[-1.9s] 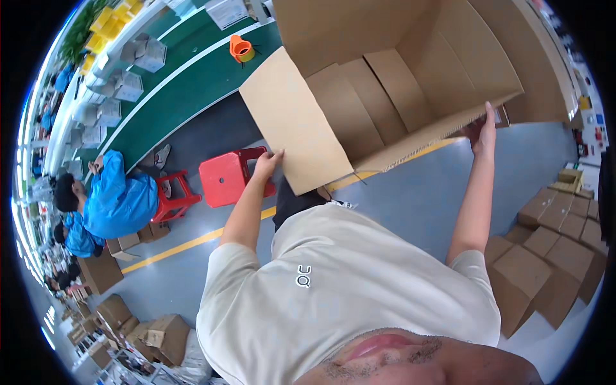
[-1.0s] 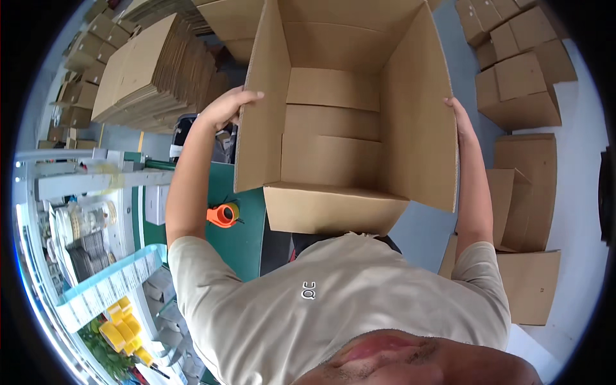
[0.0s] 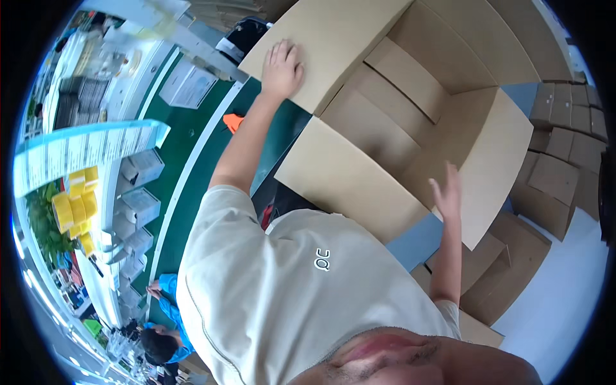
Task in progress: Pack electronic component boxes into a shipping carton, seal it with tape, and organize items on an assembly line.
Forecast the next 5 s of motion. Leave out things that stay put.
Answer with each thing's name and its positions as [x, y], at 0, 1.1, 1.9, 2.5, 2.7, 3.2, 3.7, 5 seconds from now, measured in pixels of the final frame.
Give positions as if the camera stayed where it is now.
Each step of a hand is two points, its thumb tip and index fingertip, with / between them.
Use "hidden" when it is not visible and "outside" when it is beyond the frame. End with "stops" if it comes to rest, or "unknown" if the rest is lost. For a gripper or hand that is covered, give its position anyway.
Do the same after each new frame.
large brown shipping carton: [404, 120] [332, 158] stops
orange tape dispenser: [233, 122] [249, 122] [245, 99] stops
white desk fan box: [188, 84] hidden [194, 89] [205, 160] [210, 154] [219, 151] stops
white desk fan box: [142, 168] [142, 168] [142, 168] [142, 168] [142, 168] [151, 155] [180, 211] [191, 236]
left hand: [299, 64]/[296, 48] [234, 169]/[227, 154] [186, 88]/[172, 68] [186, 157]/[203, 141] [193, 155]/[209, 142] [149, 155]/[138, 144] [166, 222]/[170, 219] [209, 241]/[196, 240]
right hand: [433, 182]/[449, 165] [255, 135]/[258, 128] [227, 234]/[226, 228] [278, 227]/[271, 219] [269, 214]/[260, 207] [261, 207]/[255, 200] [239, 240]/[229, 236] [209, 228]/[197, 227]

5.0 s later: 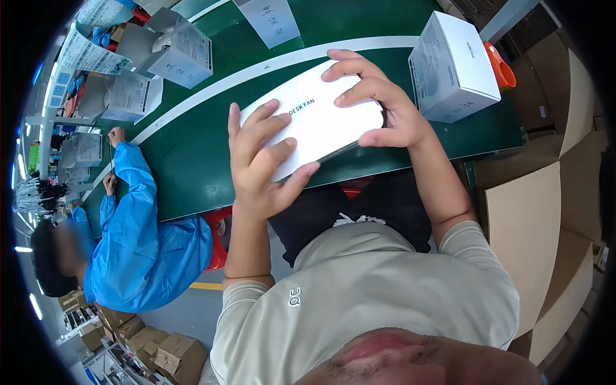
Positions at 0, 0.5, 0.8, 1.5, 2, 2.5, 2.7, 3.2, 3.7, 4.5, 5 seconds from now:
white desk fan box: [452, 69] [452, 69] [452, 69] [442, 93] [427, 80] [473, 77] [473, 75] stops
white desk fan box: [308, 116] [313, 113] [317, 117] [338, 48] [371, 54] [419, 62] stops
white desk fan box: [268, 19] [268, 19] [268, 19] [268, 19] [268, 19] [268, 19] outside [282, 103] [256, 131] [259, 125] [260, 128]
left hand: [315, 168]/[298, 139] [304, 159]/[309, 133] [303, 164]/[290, 116] [339, 62]/[264, 26] [382, 111]/[325, 38] [395, 86]/[375, 43] outside [215, 140]/[212, 127] [255, 156]/[240, 125] [243, 165]/[231, 149] [248, 177]/[220, 144]
right hand: [356, 142]/[343, 112] [355, 138]/[342, 124] [353, 147]/[340, 120] [476, 109]/[461, 82] [470, 56]/[463, 49] [493, 39]/[488, 38] [522, 62]/[503, 47] [365, 161]/[376, 132] [306, 135]/[285, 106] [291, 149]/[280, 141] [295, 151]/[284, 136]

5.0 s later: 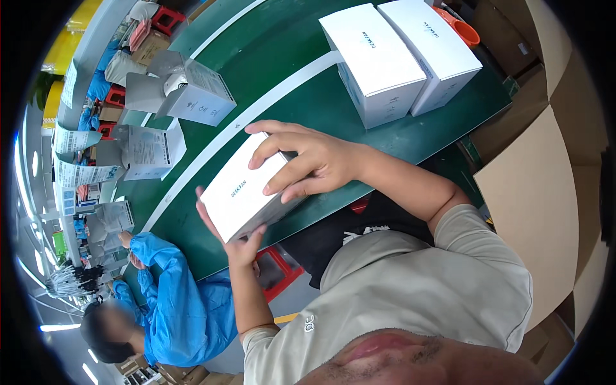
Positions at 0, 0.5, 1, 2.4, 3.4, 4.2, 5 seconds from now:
white desk fan box: [250, 189] [316, 79] [274, 89] [274, 89] [274, 89] [274, 89] [310, 99]
white desk fan box: [191, 91] [191, 91] [192, 93] [208, 202] [215, 194] [215, 199] [260, 111]
left hand: [259, 227]/[225, 206] [330, 125]/[276, 108] [190, 79]/[158, 77] [221, 245]/[192, 226] [220, 222]/[198, 212] [216, 219]/[178, 212] [192, 122]/[168, 115]
right hand: [285, 203]/[269, 194] [299, 221]/[284, 223] [303, 201]/[292, 202] [224, 150]/[203, 119] [221, 188]/[208, 179] [203, 179]/[183, 152] [265, 98]/[271, 42]

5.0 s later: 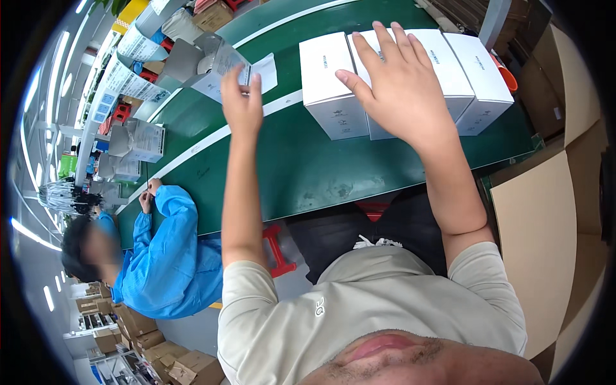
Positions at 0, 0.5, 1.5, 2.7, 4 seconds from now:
white desk fan box: [443, 75] [443, 75] [443, 75] [443, 75] [548, 87]
white desk fan box: [380, 85] [382, 83] [382, 83] [382, 83] [425, 47]
white desk fan box: [332, 85] [332, 85] [332, 85] [332, 85] [253, 90]
white desk fan box: [214, 69] [222, 76] [222, 173] [246, 162] [175, 157]
left hand: [261, 76]/[240, 64] [211, 81]/[203, 83] [190, 197]/[186, 176] [232, 185]/[199, 154] [181, 199]/[197, 133]
right hand: [346, 71]/[362, 32] [341, 70]/[361, 39] [262, 153]/[246, 133] [266, 168]/[254, 160] unknown

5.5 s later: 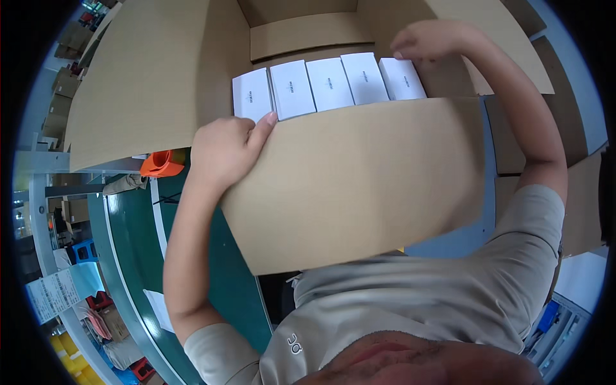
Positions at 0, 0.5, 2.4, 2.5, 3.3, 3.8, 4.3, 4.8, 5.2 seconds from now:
large brown shipping carton: [322, 106] [306, 102] [251, 79] stops
blue-backed barcode label strip: [63, 291] [63, 291] [63, 291] [63, 291] [72, 295] hidden hidden hidden [74, 333]
left hand: [270, 115]/[245, 148] [266, 110]/[247, 144] [254, 254]/[233, 241] [245, 273]/[229, 265] [210, 314]/[207, 309] [82, 250]/[79, 246] [85, 262]/[84, 260] [79, 269]/[68, 257] [88, 293]/[83, 284]
right hand: [399, 56]/[401, 49] [265, 47]/[275, 43] [130, 160]/[124, 147] [101, 209]/[96, 195] [87, 256]/[88, 249] [94, 243]/[100, 238] [93, 261]/[98, 255] [94, 269]/[95, 262] [100, 284]/[107, 277]

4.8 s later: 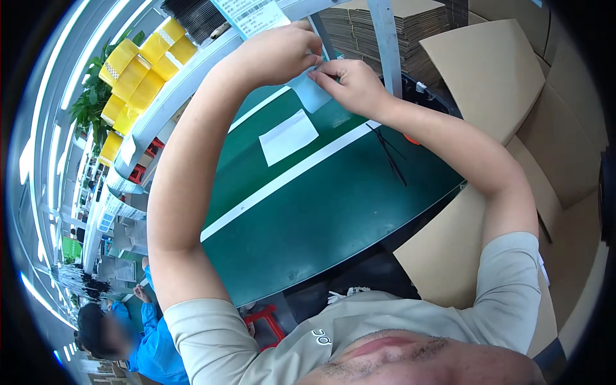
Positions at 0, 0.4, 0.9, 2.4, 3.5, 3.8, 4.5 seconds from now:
white desk fan box: [166, 212] [166, 212] [166, 212] [166, 212] [184, 189] [202, 187] [261, 219]
blue-backed barcode label strip: [260, 19] [275, 54] [283, 70] [326, 81] [299, 26] [299, 26] hidden
left hand: [312, 60]/[317, 44] [291, 74]/[287, 65] [313, 80]/[313, 75] [293, 190]/[293, 188] [182, 197]/[158, 211] [193, 203]/[166, 203] [221, 252]/[204, 245]
right hand: [313, 78]/[314, 78] [310, 90]/[311, 96] [303, 99]/[304, 106] [357, 59]/[356, 62] [274, 151]/[269, 149] [258, 162]/[253, 156] [227, 208]/[226, 193]

